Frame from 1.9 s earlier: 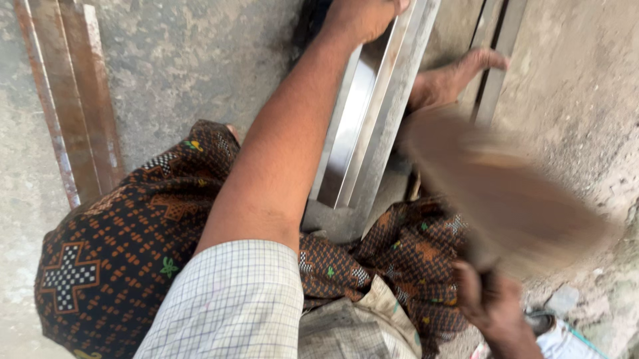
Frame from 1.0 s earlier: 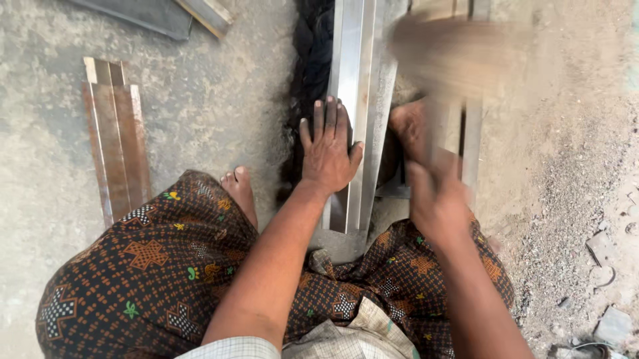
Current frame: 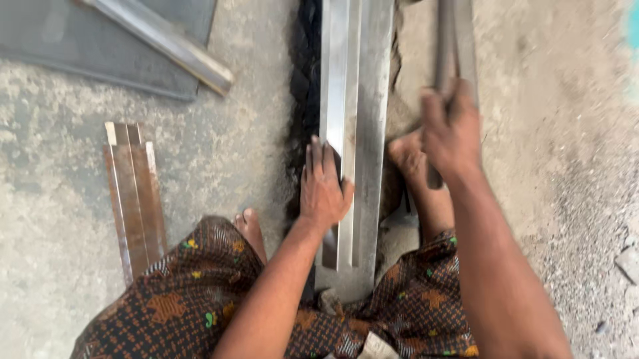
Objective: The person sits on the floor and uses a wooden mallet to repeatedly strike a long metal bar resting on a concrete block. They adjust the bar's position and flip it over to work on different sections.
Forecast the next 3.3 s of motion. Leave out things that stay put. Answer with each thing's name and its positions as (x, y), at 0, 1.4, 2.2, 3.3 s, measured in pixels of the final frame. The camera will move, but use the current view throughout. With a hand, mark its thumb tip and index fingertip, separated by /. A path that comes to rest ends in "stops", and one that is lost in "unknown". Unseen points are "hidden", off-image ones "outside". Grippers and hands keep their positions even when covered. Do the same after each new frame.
wooden mallet: (447, 40) outside (405, 24) (388, 105)
shiny silver folded metal bar: (340, 115) (332, 112) stops
left hand: (347, 177)/(324, 142) (333, 125)/(317, 144) (328, 122)/(314, 141) (330, 103)/(317, 125)
right hand: (426, 96)/(437, 95) outside (392, 57)/(414, 14) (393, 156)/(420, 116)

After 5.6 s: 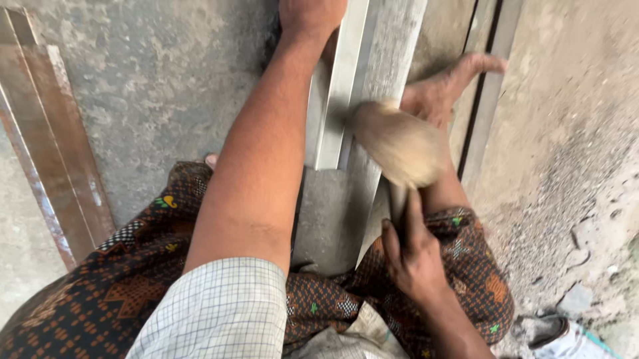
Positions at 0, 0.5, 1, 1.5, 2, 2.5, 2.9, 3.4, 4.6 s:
wooden mallet: (398, 175) (420, 200) (398, 217) (476, 186) (469, 174) (467, 171) (552, 200) (516, 175) (484, 165)
shiny silver folded metal bar: hidden hidden (338, 29) (381, 27) (393, 11) (390, 5) outside (387, 22) (392, 40)
right hand: (401, 230)/(426, 197) (390, 249)/(416, 214) (392, 263)/(416, 228) (445, 236)/(472, 206) (440, 223)/(461, 197) (439, 220)/(463, 194) (490, 231)/(531, 215) (469, 219)/(500, 197) (449, 216)/(478, 190)

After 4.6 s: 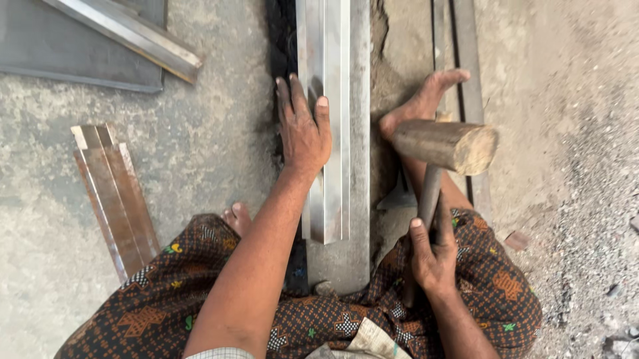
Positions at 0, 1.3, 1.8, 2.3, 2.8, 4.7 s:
wooden mallet: (436, 170) (355, 45) (369, 170) (370, 212) (348, 77) (374, 248)
shiny silver folded metal bar: (324, 95) (339, 95) (336, 100) (337, 94) (323, 93) (336, 107)
left hand: (324, 99)/(292, 74) (317, 70)/(301, 41) (312, 63)/(306, 71) (313, 62)/(304, 69) (295, 73)/(278, 89) (301, 86)/(299, 94)
right hand: (417, 221)/(440, 192) (356, 84)/(371, 43) (376, 223)/(386, 185) (380, 261)/(386, 222) (361, 139)/(373, 99) (403, 298)/(399, 261)

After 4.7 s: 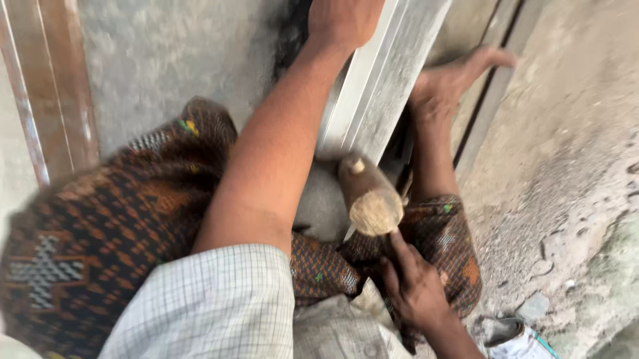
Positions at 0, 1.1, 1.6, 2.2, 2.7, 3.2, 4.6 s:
wooden mallet: (377, 214) hidden hidden (431, 131) (568, 187) (587, 173) (590, 166)
shiny silver folded metal bar: (371, 40) hidden outside stops
rusty folded metal bar: (52, 80) (48, 59) (67, 123) hidden outside (499, 2) (483, 47)
left hand: outside/(365, 1) (101, 90)/(34, 73) (92, 145)/(84, 142) unknown

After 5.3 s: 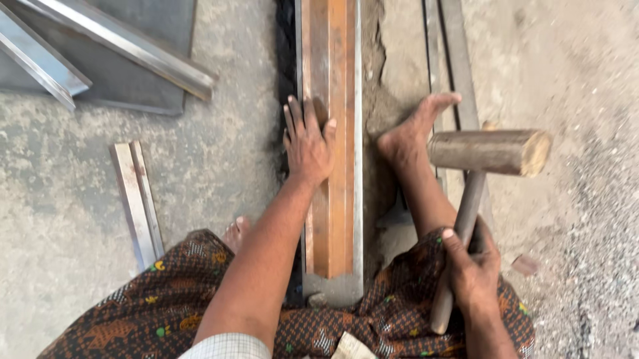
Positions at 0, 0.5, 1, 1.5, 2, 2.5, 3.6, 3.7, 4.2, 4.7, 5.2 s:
wooden mallet: (478, 177) (462, 174) (474, 169) (471, 173) (453, 174) (461, 174) (416, 130) (429, 138) (408, 80) (394, 28) outside
rusty folded metal bar: (329, 105) (329, 109) (332, 140) (334, 142) (333, 113) (316, 105) (320, 117) stops
left hand: (333, 120)/(305, 98) (333, 120)/(311, 96) (318, 130)/(288, 112) (318, 186)/(291, 175) (334, 132)/(294, 114) (328, 58)/(285, 42) (314, 72)/(298, 96) (314, 71)/(299, 95) (311, 74)/(297, 95) stops
right hand: (447, 229)/(466, 207) (437, 231)/(454, 210) (445, 226)/(461, 204) (443, 228)/(457, 206) (429, 227)/(450, 207) (438, 232)/(455, 211) (383, 202)/(399, 179) (378, 199)/(389, 179) (375, 164)/(392, 146) (380, 121)/(395, 101) (369, 80)/(387, 63)

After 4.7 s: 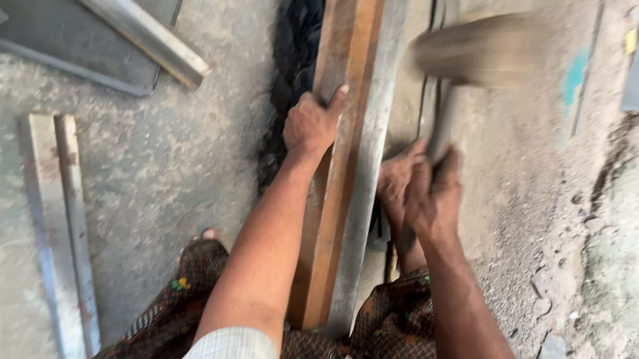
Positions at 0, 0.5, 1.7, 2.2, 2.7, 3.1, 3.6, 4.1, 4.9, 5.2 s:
wooden mallet: (459, 78) (449, 40) outside (443, 3) outside outside outside (451, 44) (405, 155) (415, 160)
rusty folded metal bar: (337, 130) (339, 130) (343, 127) (346, 127) (346, 130) (345, 125) (343, 126) (335, 131) (332, 160) (334, 166)
left hand: (349, 90)/(315, 107) (349, 90)/(316, 107) (348, 93)/(317, 111) (349, 94)/(319, 113) (350, 100)/(319, 119) (348, 97)/(317, 117) (348, 97)/(316, 117) (343, 97)/(312, 115) (344, 123)/(309, 131) (335, 257)/(304, 259)
right hand: (419, 161)/(434, 144) (422, 119)/(437, 106) (427, 29)/(436, 34) (434, 2)/(442, 9) outside outside outside (427, 77)/(431, 79) (399, 224)/(422, 197) (405, 227)/(433, 197)

